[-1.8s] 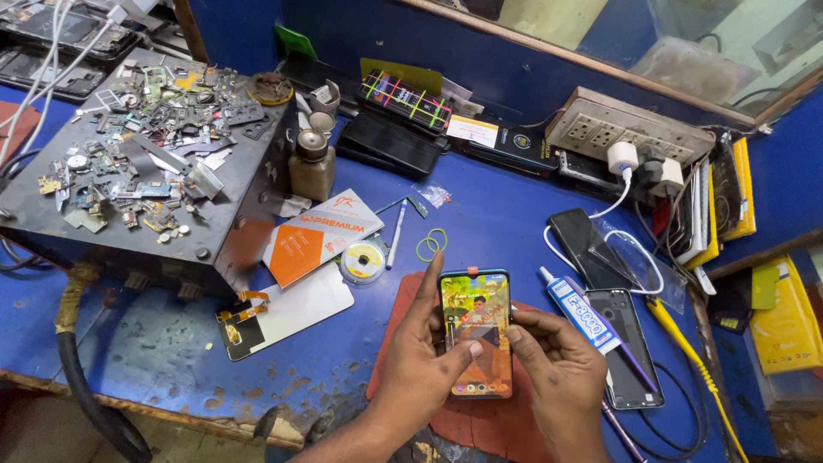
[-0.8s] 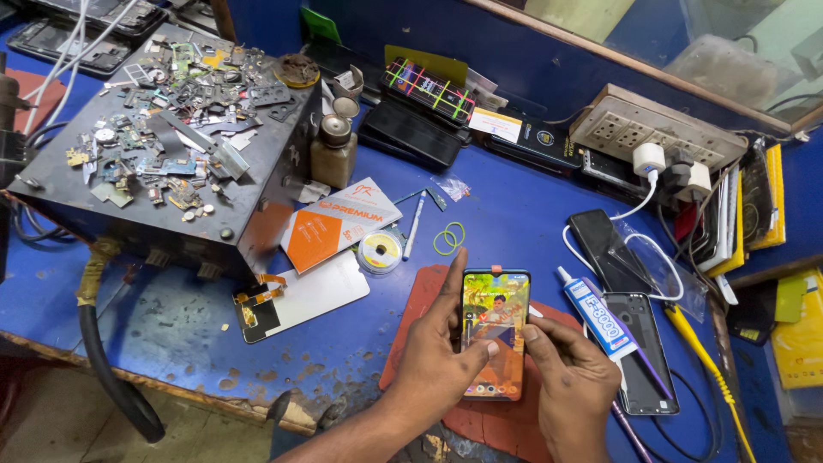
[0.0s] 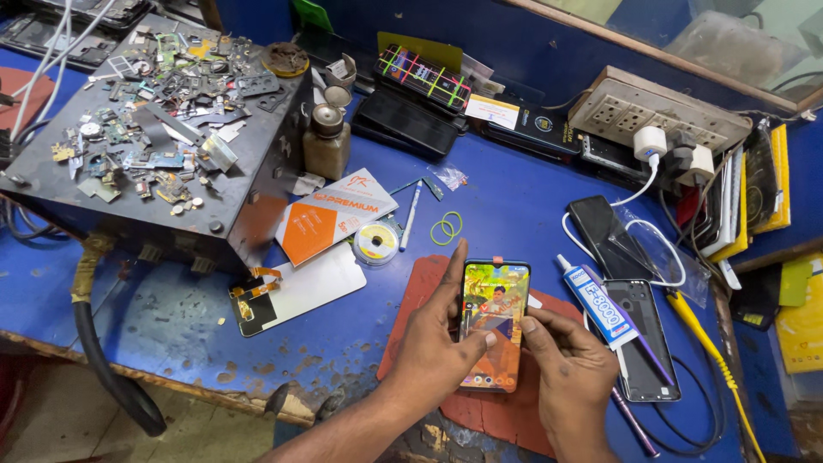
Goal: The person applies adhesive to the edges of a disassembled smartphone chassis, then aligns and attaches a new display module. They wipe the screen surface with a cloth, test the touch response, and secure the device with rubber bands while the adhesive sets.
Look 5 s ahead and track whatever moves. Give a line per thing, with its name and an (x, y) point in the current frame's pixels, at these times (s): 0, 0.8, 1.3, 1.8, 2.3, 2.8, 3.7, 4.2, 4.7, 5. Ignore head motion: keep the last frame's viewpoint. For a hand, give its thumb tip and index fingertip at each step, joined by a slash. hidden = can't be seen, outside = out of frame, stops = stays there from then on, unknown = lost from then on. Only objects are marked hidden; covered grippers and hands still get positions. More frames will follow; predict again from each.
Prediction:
left hand: (489, 336)/(455, 241) (488, 341)/(454, 244) (485, 343)/(448, 246) (486, 345)/(456, 248) (489, 344)/(459, 247) (489, 343)/(460, 245) (490, 343)/(462, 242) (490, 343)/(460, 244) (482, 328)/(439, 235) (483, 334)/(441, 239)

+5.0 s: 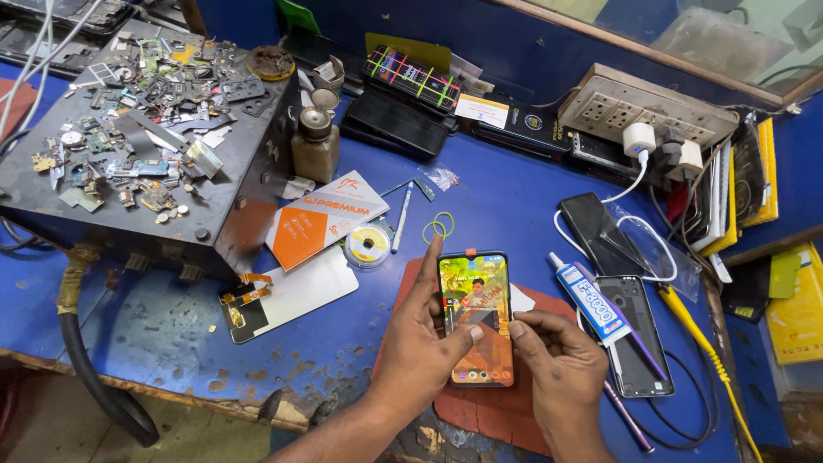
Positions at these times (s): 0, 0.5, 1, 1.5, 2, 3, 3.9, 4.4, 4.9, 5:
smartphone chassis: (477, 320) (484, 320) (481, 320) (482, 322) (482, 322) (478, 317) (460, 309) (456, 312) (453, 301) (453, 300)
orange-backed display module: (477, 320) (484, 320) (481, 320) (482, 322) (482, 322) (478, 317) (459, 308) (455, 310) (453, 300) (452, 298)
left hand: (478, 333)/(434, 239) (483, 332)/(437, 238) (480, 331)/(437, 239) (482, 333)/(433, 239) (481, 332)/(432, 238) (481, 326)/(430, 231) (403, 259)/(487, 275) (405, 260)/(476, 259) (399, 243)/(484, 263) (397, 243)/(481, 264)
right hand: (517, 330)/(521, 316) (522, 329)/(527, 315) (520, 332)/(525, 316) (522, 330)/(528, 316) (521, 331)/(527, 315) (527, 330)/(527, 312) (493, 364)/(480, 343) (536, 357)/(525, 344) stops

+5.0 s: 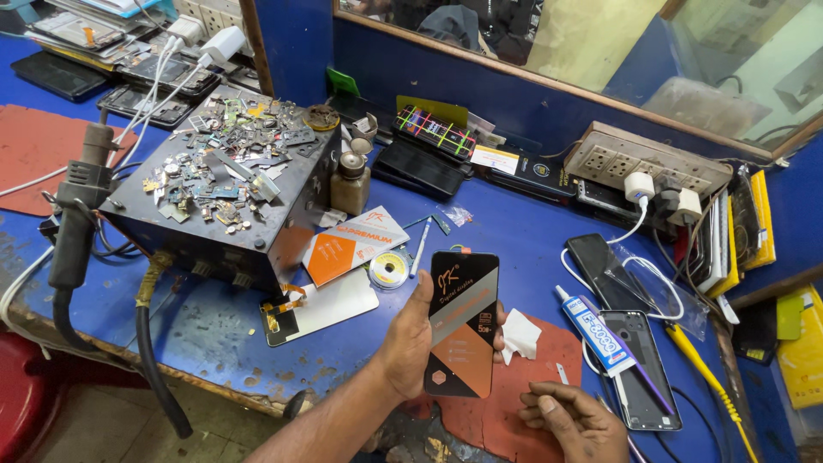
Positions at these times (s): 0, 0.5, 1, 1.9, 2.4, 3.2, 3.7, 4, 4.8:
smartphone chassis: (463, 324) (463, 329) (461, 335) (527, 352) (484, 376) (468, 382) stops
orange-backed display module: (463, 324) (463, 329) (460, 335) (571, 374) (636, 364) (607, 368) (591, 411) (582, 404) (582, 404)
purple brush: (651, 385) (651, 385) (651, 385) (651, 385) (651, 385) (651, 385) (651, 385) (651, 385) (623, 326)
left hand: (414, 270)/(490, 295) (413, 273)/(472, 265) (418, 284)/(482, 287) (533, 417)/(506, 294) (468, 429)/(457, 330) (409, 429)/(431, 329) (335, 350)/(354, 333) (304, 369)/(329, 359) (352, 374)/(353, 352)
right hand: (548, 399)/(537, 387) (548, 401)/(539, 387) (540, 406)/(532, 390) (495, 426)/(517, 379) (580, 447)/(608, 365) outside/(685, 449) outside outside (616, 352)/(641, 332)

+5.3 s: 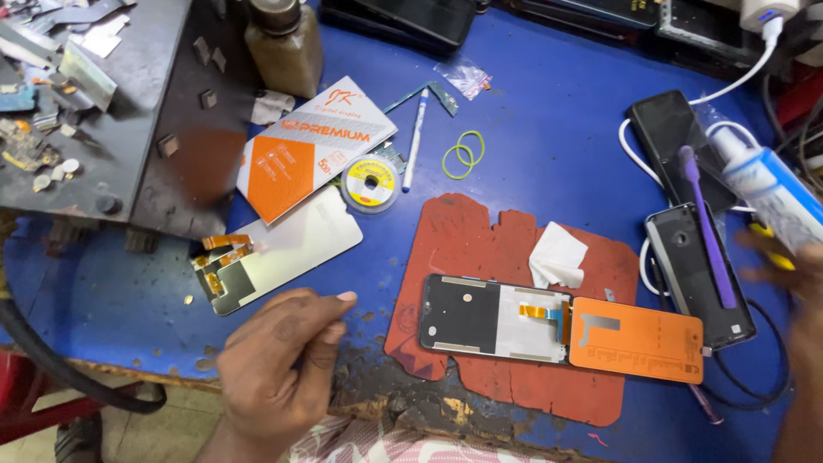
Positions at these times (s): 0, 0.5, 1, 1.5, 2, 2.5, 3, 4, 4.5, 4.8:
blue and white adhesive tube: (772, 193) (520, 372) (562, 348) (527, 329) (503, 325) (504, 324) (504, 323) (525, 325) (541, 326) (555, 328)
left hand: (340, 311)/(340, 293) (448, 365)/(433, 352) (348, 326)/(359, 313) (470, 397)/(460, 373) (460, 395)/(455, 381) (471, 394)/(456, 380) (458, 393)/(453, 382) (452, 395)/(450, 385) (466, 395)/(452, 378) (461, 393)/(452, 374)
right hand: (787, 223)/(779, 200) (552, 391)/(548, 344) (565, 365)/(567, 336) (539, 341)/(550, 320) (518, 344)/(526, 316) (518, 344)/(528, 315) (517, 341)/(529, 314) (541, 342)/(549, 318) (554, 346)/(562, 318) (567, 343)/(575, 317)

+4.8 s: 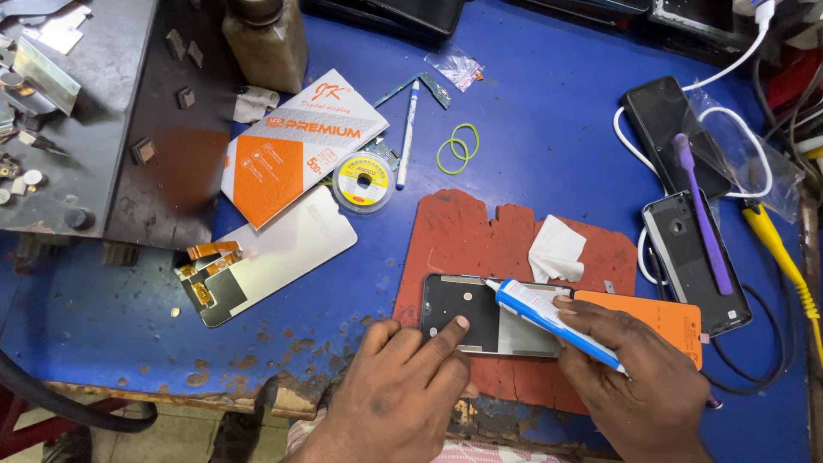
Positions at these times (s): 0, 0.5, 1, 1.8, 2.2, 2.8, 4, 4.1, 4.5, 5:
blue and white adhesive tube: (557, 323) (573, 326) (591, 327) (628, 333) (635, 336) (637, 341) (508, 322) (509, 318) (507, 324) (508, 335)
left hand: (461, 390)/(451, 371) (457, 391)/(448, 372) (458, 389)/(447, 370) (454, 389)/(445, 364) (455, 389)/(445, 363) (458, 390)/(450, 366) (466, 417)/(432, 399) (466, 419)/(433, 399) (466, 420)/(433, 399) (459, 411)/(434, 396)
right hand: (565, 335)/(573, 308) (579, 336)/(592, 308) (601, 342)/(612, 313) (638, 345)/(650, 324) (643, 349)/(659, 322) (644, 353)/(664, 332) (513, 330)/(527, 307) (513, 327)/(527, 306) (511, 335)/(527, 313) (513, 343)/(527, 319)

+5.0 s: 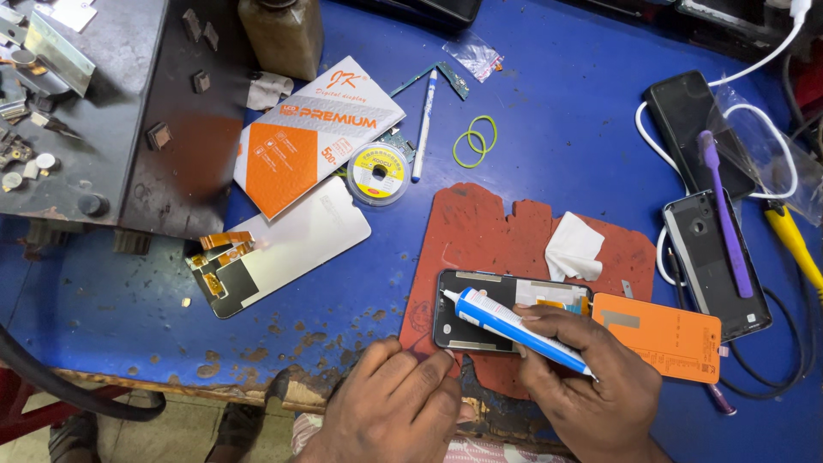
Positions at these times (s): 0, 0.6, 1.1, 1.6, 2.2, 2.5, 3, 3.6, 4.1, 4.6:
blue and white adhesive tube: (518, 332) (519, 334) (518, 338) (524, 343) (520, 352) (520, 352) (519, 359) (520, 366) (523, 352) (525, 341)
left hand: (468, 408)/(442, 391) (465, 407)/(443, 391) (462, 407)/(444, 388) (459, 406)/(444, 383) (466, 411)/(438, 392) (465, 410)/(440, 390) (458, 404)/(438, 383) (405, 345)/(405, 340) (451, 335)/(444, 331) (448, 333)/(453, 323)
right hand: (523, 340)/(539, 317) (522, 343)/(537, 323) (522, 345)/(537, 328) (529, 351)/(541, 331) (525, 358)/(535, 339) (523, 360)/(534, 341) (520, 365)/(538, 346) (524, 375)/(535, 361) (534, 365)/(538, 339) (543, 353)/(541, 326)

